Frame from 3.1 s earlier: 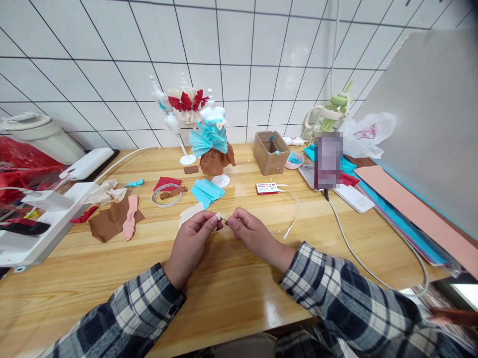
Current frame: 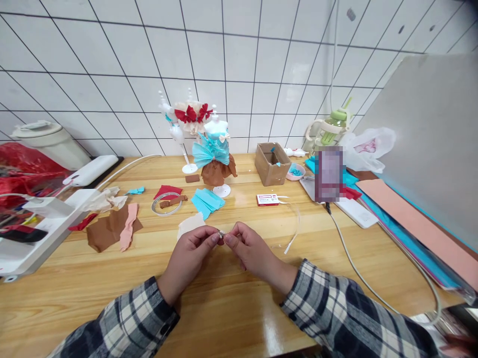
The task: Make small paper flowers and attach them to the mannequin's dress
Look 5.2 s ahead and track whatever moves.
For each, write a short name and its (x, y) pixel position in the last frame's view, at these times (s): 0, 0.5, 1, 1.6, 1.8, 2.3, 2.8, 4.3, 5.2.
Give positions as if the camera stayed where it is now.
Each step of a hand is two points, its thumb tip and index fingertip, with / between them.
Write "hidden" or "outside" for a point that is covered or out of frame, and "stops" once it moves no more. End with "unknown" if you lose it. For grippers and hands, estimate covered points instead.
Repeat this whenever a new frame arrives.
small cream paper flower: (221, 235) (214, 228) (224, 239) (229, 223) (224, 232) (220, 230) (227, 239) (220, 231) (228, 235)
black thread snips: hidden (231, 222) (240, 231) (253, 234) (238, 253) (240, 235) (244, 227) (228, 245) (243, 232)
left hand: (223, 235)/(223, 241) (215, 229)/(214, 234) (225, 238)/(228, 245) (217, 230)/(220, 239) (224, 238)/(230, 249) (223, 238)/(222, 242) (228, 242)/(227, 248) (220, 236)/(218, 241) (227, 240)/(228, 240)
right hand: (223, 235)/(231, 242) (232, 226)/(237, 234) (227, 238)/(224, 232) (238, 234)/(237, 235) (234, 248)/(227, 245) (226, 243)/(223, 227) (228, 236)/(231, 235) (229, 235)/(230, 252) (226, 239)/(228, 229)

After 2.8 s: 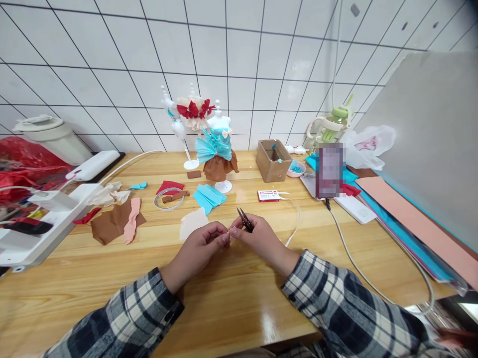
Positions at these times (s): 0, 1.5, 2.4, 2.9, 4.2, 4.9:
small cream paper flower: (229, 233) (222, 225) (230, 229) (227, 230) (227, 225) (221, 223)
black thread snips: (246, 221) (230, 238) (245, 226) (248, 221) hidden hidden
left hand: (230, 235)/(228, 241) (222, 230)/(220, 234) (229, 234)/(229, 234) (229, 233)/(228, 236) (227, 231)/(226, 236) (222, 226)/(223, 227)
right hand: (230, 230)/(233, 229) (231, 229)/(232, 245) (228, 233)/(230, 224) (232, 226)/(236, 228) (227, 230)/(226, 243) (242, 222)/(237, 207)

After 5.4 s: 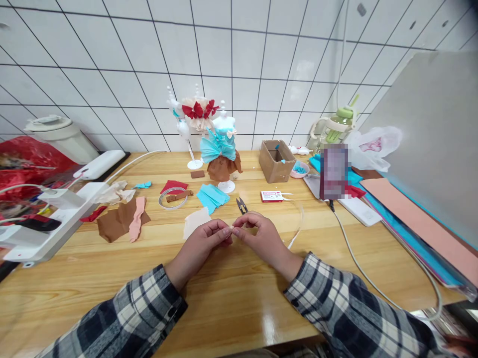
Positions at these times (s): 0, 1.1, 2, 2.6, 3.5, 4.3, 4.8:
left hand: (231, 229)/(230, 235) (233, 235)/(231, 236) (233, 235)/(233, 236) (234, 235)/(232, 222) (233, 231)/(231, 231) stops

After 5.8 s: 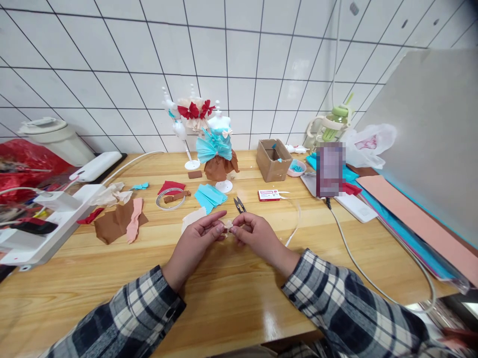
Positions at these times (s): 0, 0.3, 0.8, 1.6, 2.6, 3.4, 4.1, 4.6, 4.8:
left hand: (226, 227)/(227, 217) (227, 228)/(226, 227) (233, 236)/(232, 237) (230, 232)/(227, 229) (234, 235)/(231, 236) (228, 231)/(229, 233) (227, 229)/(227, 232) stops

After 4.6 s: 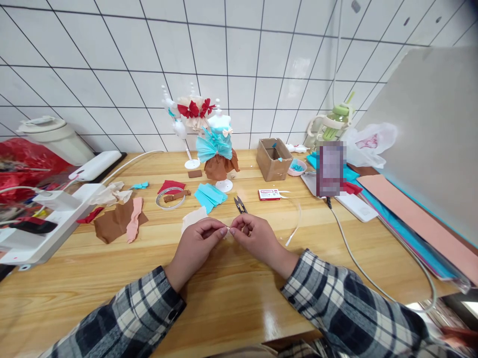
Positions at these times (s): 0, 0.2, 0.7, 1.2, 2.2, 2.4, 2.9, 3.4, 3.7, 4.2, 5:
left hand: (228, 230)/(227, 233) (226, 227)/(227, 230) (226, 226)/(225, 217) (232, 232)/(225, 214) (232, 237)/(228, 217) (231, 233)/(224, 215) (228, 231)/(225, 220) (233, 233)/(230, 232) stops

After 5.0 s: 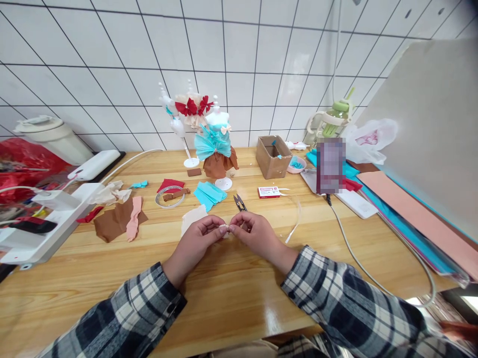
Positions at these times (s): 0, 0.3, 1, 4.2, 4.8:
small cream paper flower: (226, 230) (225, 228) (228, 226) (238, 144) (243, 143)
mini mannequin in a blue and brown paper dress: (217, 147) (217, 147) (217, 147) hidden (231, 157)
left hand: (229, 228)/(226, 230) (228, 228)/(228, 224) (228, 230)/(221, 211) unknown
right hand: (229, 228)/(231, 229) (230, 227)/(231, 228) (231, 225)/(231, 226) (240, 148)/(243, 150) (246, 149)/(249, 152)

